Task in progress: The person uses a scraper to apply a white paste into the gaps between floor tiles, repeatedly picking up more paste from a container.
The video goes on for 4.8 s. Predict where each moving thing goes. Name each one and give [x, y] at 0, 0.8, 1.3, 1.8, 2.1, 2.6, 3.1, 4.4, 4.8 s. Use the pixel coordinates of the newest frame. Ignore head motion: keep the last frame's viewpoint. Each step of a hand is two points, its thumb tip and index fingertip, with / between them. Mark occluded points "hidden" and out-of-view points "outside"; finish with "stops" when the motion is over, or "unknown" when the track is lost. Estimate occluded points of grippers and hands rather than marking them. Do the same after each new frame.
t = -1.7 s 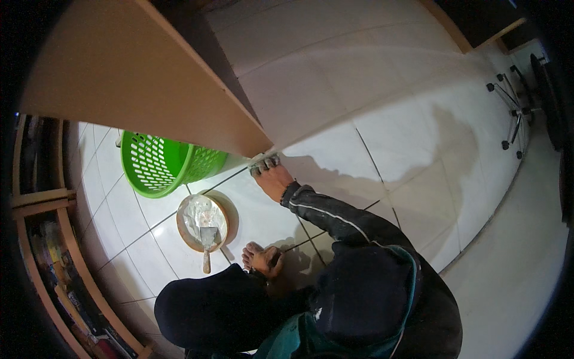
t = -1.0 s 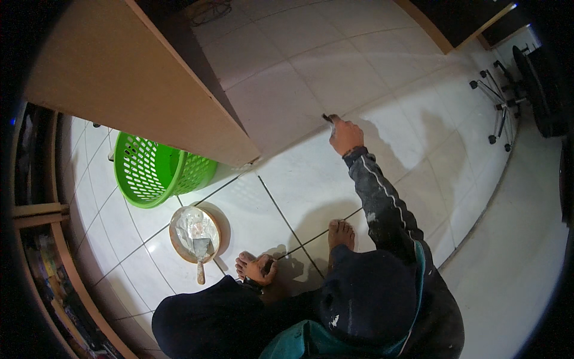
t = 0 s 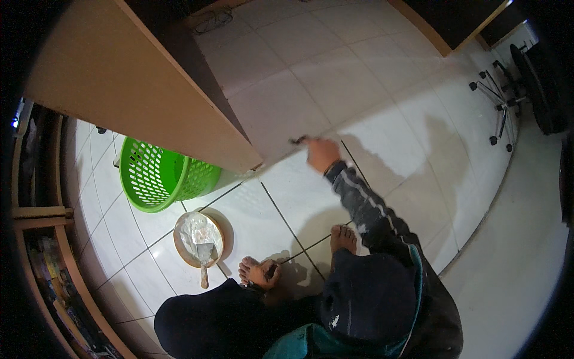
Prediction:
flat paste-covered scraper: [300, 142] [336, 118] [376, 94] [392, 102] [386, 94] [330, 122] [367, 141] [343, 119] [337, 123]
right hand: [308, 154]/[305, 147] [334, 128]/[329, 119] [383, 102]/[377, 90] [400, 114]/[390, 102] [387, 104]/[382, 91] [340, 132]/[331, 121] [364, 144]/[366, 131] [355, 125]/[346, 113] [344, 129]/[336, 116]

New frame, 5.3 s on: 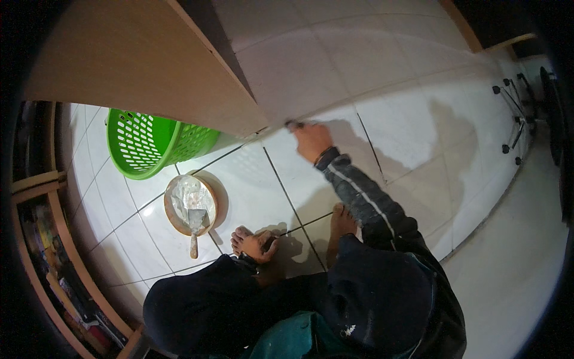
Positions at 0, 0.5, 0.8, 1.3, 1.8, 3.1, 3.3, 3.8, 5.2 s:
flat paste-covered scraper: [294, 127] [330, 110] [368, 99] [351, 111] [377, 120] [354, 118] [377, 154] [369, 129] [382, 144]
right hand: [303, 139]/[295, 130] [343, 120]/[331, 108] [375, 108]/[369, 95] [369, 115]/[355, 109] [380, 132]/[377, 121] [371, 123]/[356, 117] [388, 157]/[374, 152] [369, 145]/[372, 133] [385, 166]/[386, 152]

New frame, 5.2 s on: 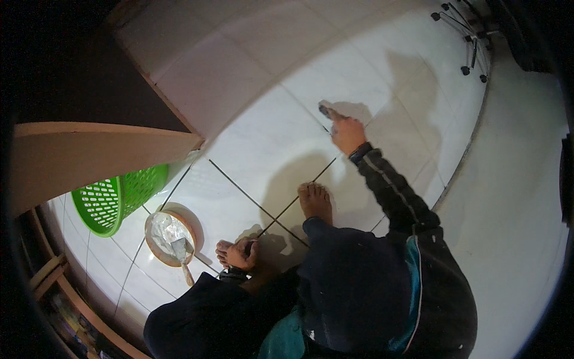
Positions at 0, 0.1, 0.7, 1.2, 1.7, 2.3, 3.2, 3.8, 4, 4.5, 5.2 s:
flat paste-covered scraper: [327, 111] [322, 121] [308, 106] [342, 131] [333, 140] [319, 104] [374, 132] [375, 137] [384, 107] [356, 149] [371, 134]
left hand: [256, 244]/[254, 241] [256, 243]/[255, 240] [256, 242]/[255, 236] [255, 239]/[254, 236] [255, 240]/[254, 236] [253, 242]/[252, 238] [246, 248]/[246, 242] [245, 248]/[244, 246] [244, 249]/[244, 249] [240, 247]/[240, 246] [267, 229]/[270, 230]
right hand: [338, 131]/[334, 117] [326, 136]/[326, 119] [323, 109]/[308, 104] [353, 140]/[340, 134] [330, 158]/[333, 137] [335, 109]/[319, 100] [381, 140]/[372, 128] [386, 144]/[373, 139] [390, 117]/[383, 107] [365, 160]/[356, 147] [379, 145]/[367, 140]

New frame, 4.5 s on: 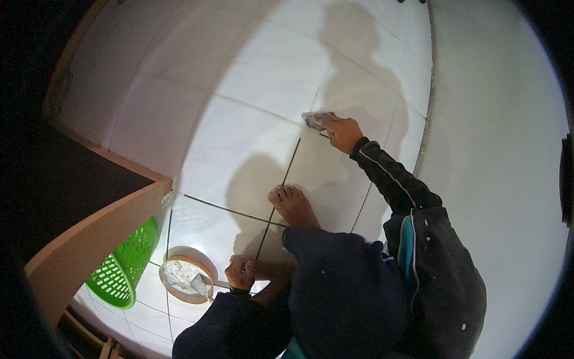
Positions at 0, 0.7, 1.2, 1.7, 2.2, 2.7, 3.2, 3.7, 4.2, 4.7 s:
flat paste-covered scraper: [317, 120] [327, 99] [345, 59] [321, 76] [311, 142] [329, 146] [338, 127] [353, 153] [378, 185] [341, 184]
wooden-handled putty knife: [204, 291] [204, 291] [204, 291] [204, 291] [204, 291] [204, 291] [204, 291] [204, 291] [204, 291] [220, 283]
round tan bowl of white paste: [187, 278] [187, 278] [187, 278] [187, 278] [187, 278] [187, 278] [187, 278] [187, 278] [187, 278] [200, 260]
left hand: [249, 261]/[249, 260] [265, 234]/[269, 234] [280, 196]/[281, 196] [279, 199]/[281, 196] [281, 196]/[281, 192] [272, 201]/[275, 192] [229, 257]/[231, 252] [233, 272]/[230, 270] [214, 277]/[209, 271] [198, 279]/[187, 271]
right hand: [331, 128]/[317, 118] [340, 106]/[326, 106] [354, 68]/[345, 58] [335, 85]/[319, 75] [328, 146]/[313, 140] [332, 149]/[331, 138] [345, 138]/[341, 123] [358, 164]/[358, 148] [375, 194]/[376, 178] [342, 188]/[343, 176]

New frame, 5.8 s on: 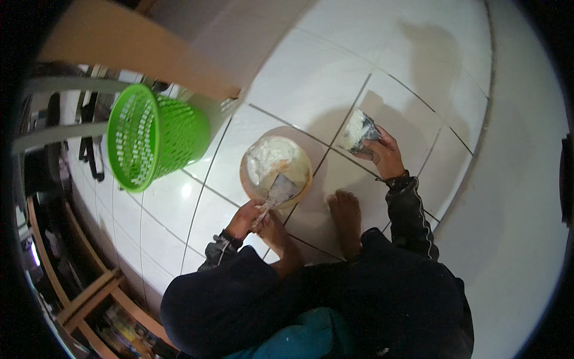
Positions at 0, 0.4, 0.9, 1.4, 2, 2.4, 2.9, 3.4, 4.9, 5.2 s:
flat paste-covered scraper: [360, 134] [298, 159] [279, 175] [294, 149] [281, 162] [275, 171] [293, 175] [316, 179] [281, 178] [301, 163]
wooden-handled putty knife: [274, 197] [261, 198] [247, 204] [252, 209] [256, 204] [260, 203] [256, 205] [259, 211] [259, 198] [265, 196]
left hand: [260, 207]/[266, 202] [259, 211]/[269, 207] [253, 209]/[262, 201] [251, 220]/[263, 216] [257, 215]/[264, 211] [261, 214]/[267, 210] [251, 218]/[262, 214] [252, 222]/[262, 219] [258, 212]/[257, 196] [256, 210]/[257, 199]
right hand: [368, 139]/[363, 125] [308, 169]/[301, 153] [310, 174]/[287, 164] [306, 160]/[298, 146] [297, 171]/[289, 150] [291, 180]/[275, 163] [320, 180]/[292, 166] [324, 165]/[306, 158] [296, 180]/[287, 163] [315, 166]/[305, 148]

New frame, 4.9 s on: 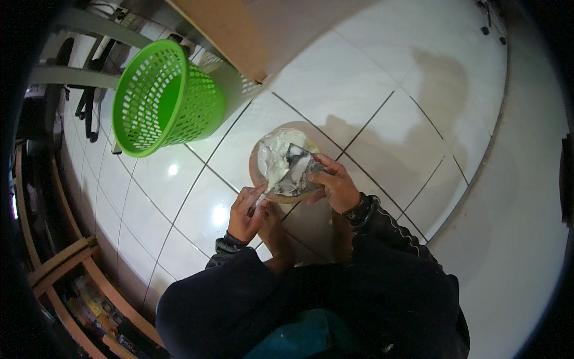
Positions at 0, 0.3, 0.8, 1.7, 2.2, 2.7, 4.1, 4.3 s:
flat paste-covered scraper: [297, 171] [319, 160] [402, 131] [404, 110] [412, 100] [431, 114] [435, 146] [430, 114]
wooden-handled putty knife: [268, 188] [270, 187] [262, 184] [262, 184] [262, 184] [262, 184] [264, 177] [264, 179]
left hand: [264, 202]/[267, 184] [259, 199]/[262, 189] [230, 186]/[227, 181] [228, 208]/[221, 198] [259, 212]/[255, 200] [257, 202]/[251, 188] [233, 177]/[235, 171] [236, 181]/[237, 177]
right hand: [313, 175]/[304, 157] [334, 166]/[325, 147] [408, 136]/[409, 128] [412, 123]/[404, 109] [421, 108]/[410, 100] [437, 129]/[434, 117] [444, 151]/[435, 143] [434, 131]/[432, 119]

